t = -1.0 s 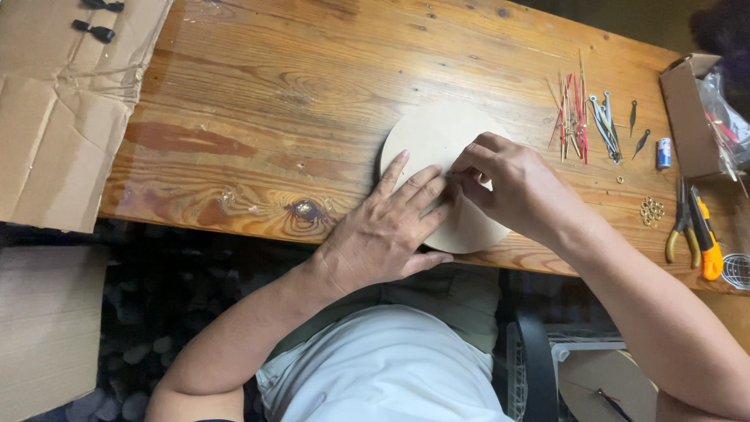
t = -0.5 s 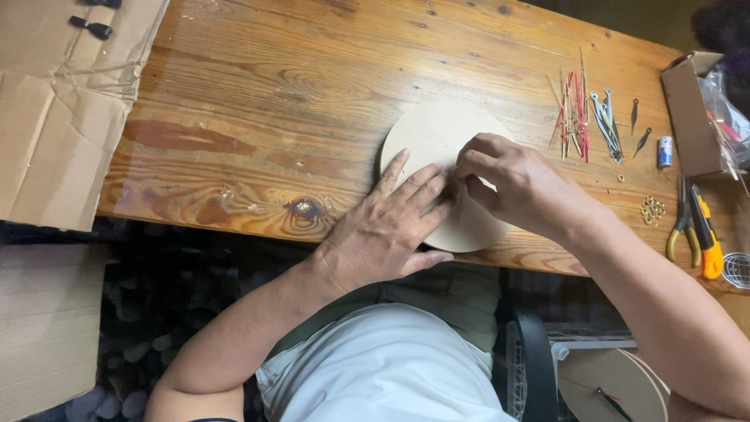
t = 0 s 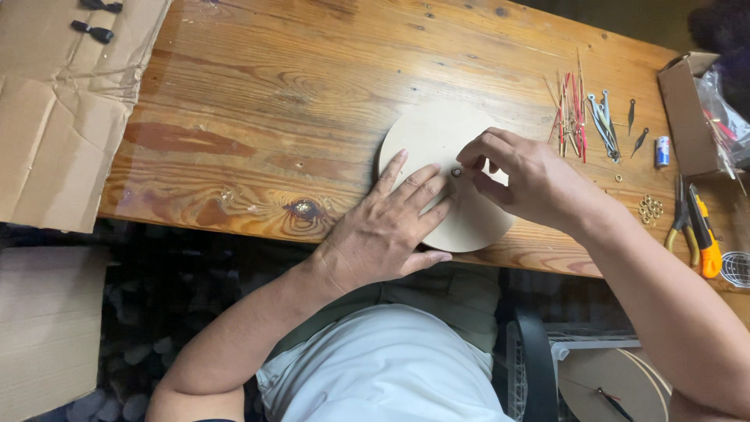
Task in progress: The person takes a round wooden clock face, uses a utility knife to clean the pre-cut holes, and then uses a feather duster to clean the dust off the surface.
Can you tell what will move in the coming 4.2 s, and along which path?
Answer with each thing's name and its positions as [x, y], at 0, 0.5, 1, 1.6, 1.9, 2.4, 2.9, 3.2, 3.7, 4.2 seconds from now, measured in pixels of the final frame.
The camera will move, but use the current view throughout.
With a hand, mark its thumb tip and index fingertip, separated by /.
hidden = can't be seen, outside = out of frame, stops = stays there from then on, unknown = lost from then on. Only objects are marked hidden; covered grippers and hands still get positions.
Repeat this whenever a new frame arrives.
left hand: [451, 263]/[450, 206] [452, 263]/[451, 206] [454, 262]/[454, 202] [450, 265]/[454, 203] [451, 264]/[455, 202] [453, 263]/[456, 203] [464, 272]/[446, 186] [460, 267]/[442, 187] stops
right hand: [468, 178]/[466, 171] [460, 185]/[458, 178] [459, 183]/[458, 178] [492, 167]/[489, 169] [489, 177]/[487, 169] [479, 188]/[474, 174] [458, 183]/[475, 180] [457, 179]/[467, 178] [455, 182]/[459, 179] [450, 178]/[462, 179]

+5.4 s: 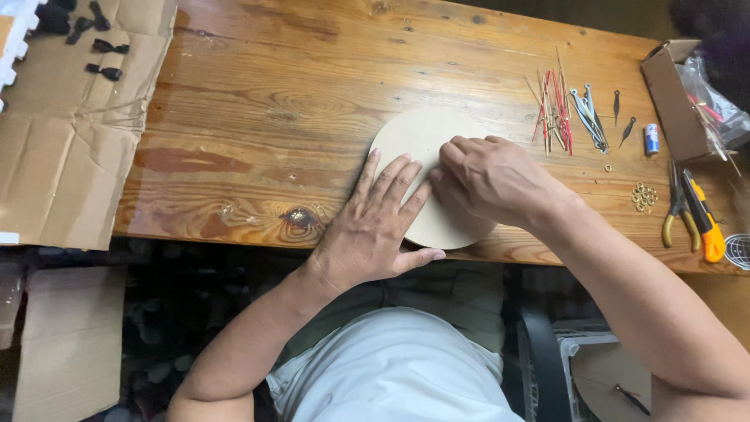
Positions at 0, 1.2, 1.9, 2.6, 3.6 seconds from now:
yellow-handled needle-nose pliers: [679, 206] [679, 206] [679, 200] [717, 201] [494, 177]
left hand: [448, 262]/[432, 186] [410, 148]/[379, 128] [408, 142]/[387, 130] stops
right hand: [435, 180]/[456, 176] [633, 196]/[645, 193] [684, 219]/[701, 231] [721, 218]/[714, 235] [508, 201]/[526, 205]

